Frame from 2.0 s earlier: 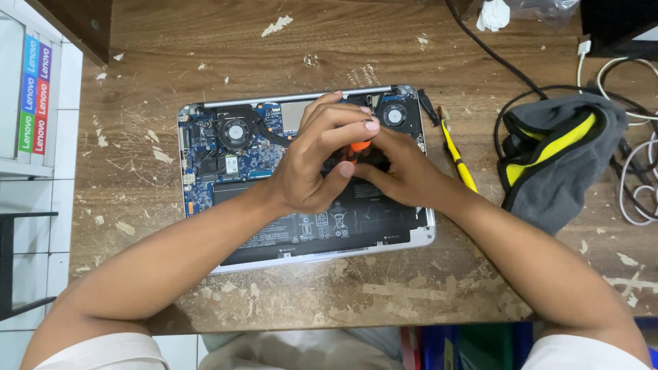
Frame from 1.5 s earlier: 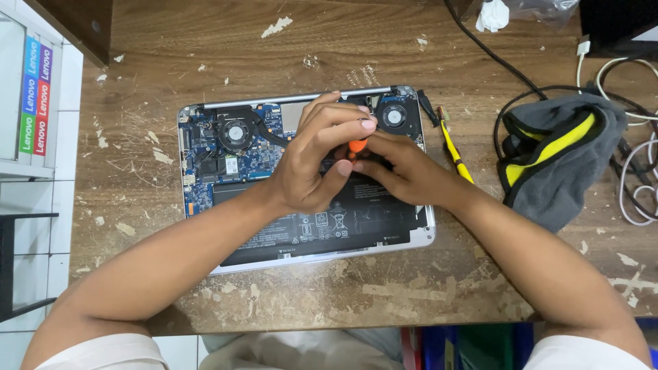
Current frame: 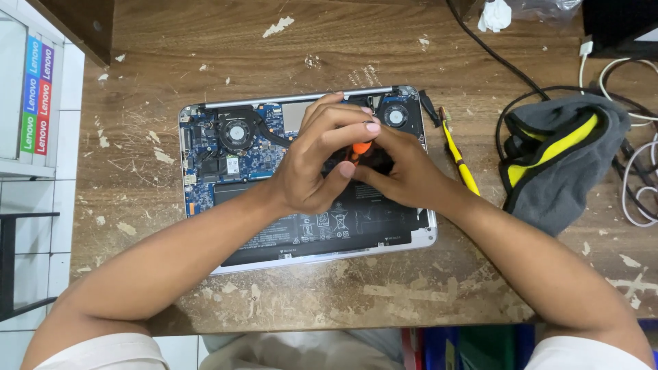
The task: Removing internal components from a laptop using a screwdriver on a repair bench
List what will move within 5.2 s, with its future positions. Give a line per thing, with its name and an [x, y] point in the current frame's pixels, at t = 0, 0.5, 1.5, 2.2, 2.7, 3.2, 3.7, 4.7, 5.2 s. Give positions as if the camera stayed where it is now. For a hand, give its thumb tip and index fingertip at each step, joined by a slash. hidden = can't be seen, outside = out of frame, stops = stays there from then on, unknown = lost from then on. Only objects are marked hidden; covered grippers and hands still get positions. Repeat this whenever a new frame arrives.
left hand: [349, 171]/[376, 130] [349, 169]/[374, 126] [359, 158]/[377, 123] [358, 157]/[382, 139] [358, 160]/[375, 142] [360, 158]/[378, 135] [361, 155]/[377, 135] [358, 155]/[378, 131] [357, 169]/[377, 135]

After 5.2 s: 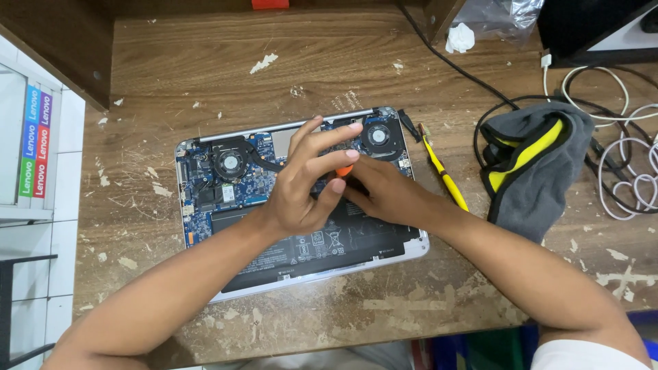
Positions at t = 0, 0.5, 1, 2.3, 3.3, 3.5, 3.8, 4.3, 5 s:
left hand: [342, 188]/[359, 155] [363, 188]/[354, 157] [350, 188]/[363, 158] [330, 187]/[362, 159] stops

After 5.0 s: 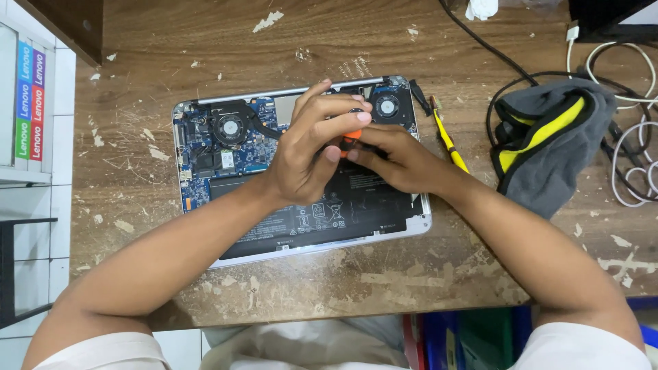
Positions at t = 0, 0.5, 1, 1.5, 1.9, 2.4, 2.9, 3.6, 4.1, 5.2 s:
right hand: [350, 152]/[334, 146] [338, 162]/[334, 139] [345, 155]/[339, 133] [341, 155]/[334, 129] [350, 152]/[337, 138] [349, 157]/[334, 144] [343, 158]/[335, 131] [346, 157]/[333, 146] [341, 159]/[334, 133] [350, 154]/[337, 145]

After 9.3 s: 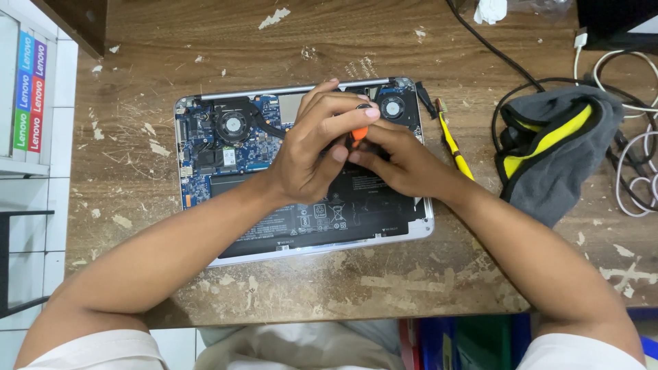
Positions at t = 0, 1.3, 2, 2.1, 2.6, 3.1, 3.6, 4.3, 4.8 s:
orange and black screwdriver: [360, 133] [360, 132] [357, 145] [356, 142] [354, 139] [357, 139] [356, 138] [361, 152] [358, 148]
left hand: [340, 156]/[375, 112] [347, 141]/[376, 109] [372, 152]/[374, 128] [371, 159]/[376, 122] [364, 157]/[376, 123] [355, 153]/[378, 123] [348, 144]/[374, 118] [378, 166]/[379, 140] [371, 165]/[379, 133]
right hand: [355, 154]/[340, 143] [353, 155]/[340, 152] [349, 160]/[340, 144] [356, 158]/[340, 148] [354, 155]/[331, 146] [355, 154]/[335, 149] [357, 152]/[334, 142] [355, 159]/[344, 126] [358, 160]/[338, 142]

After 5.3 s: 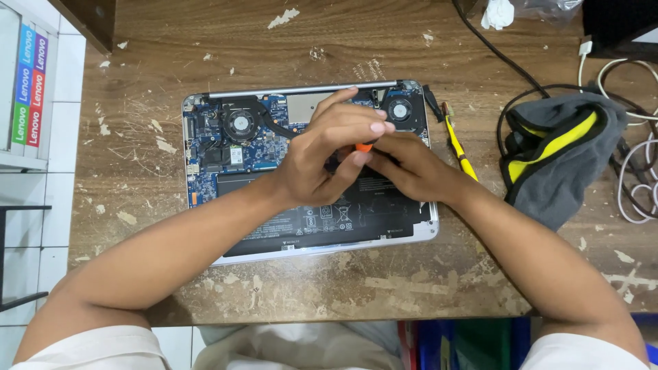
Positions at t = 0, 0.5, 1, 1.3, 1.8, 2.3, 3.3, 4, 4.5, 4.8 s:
orange and black screwdriver: [364, 146] [373, 143] [372, 142] [366, 145] [371, 144] [373, 144] [394, 118] [415, 113] stops
left hand: [371, 160]/[386, 128] [371, 149]/[395, 125] [373, 148]/[390, 123] [369, 159]/[386, 127] [367, 149]/[389, 128] [366, 145]/[385, 132] [351, 129]/[365, 82] [341, 150]/[347, 142] [357, 166]/[344, 153] [358, 166]/[351, 157]
right hand: [365, 157]/[344, 149] [366, 163]/[353, 148] [366, 164]/[356, 150] [361, 157]/[345, 153] [364, 161]/[350, 153] [358, 173]/[349, 152] [370, 150]/[365, 132] [380, 131]/[385, 125] stops

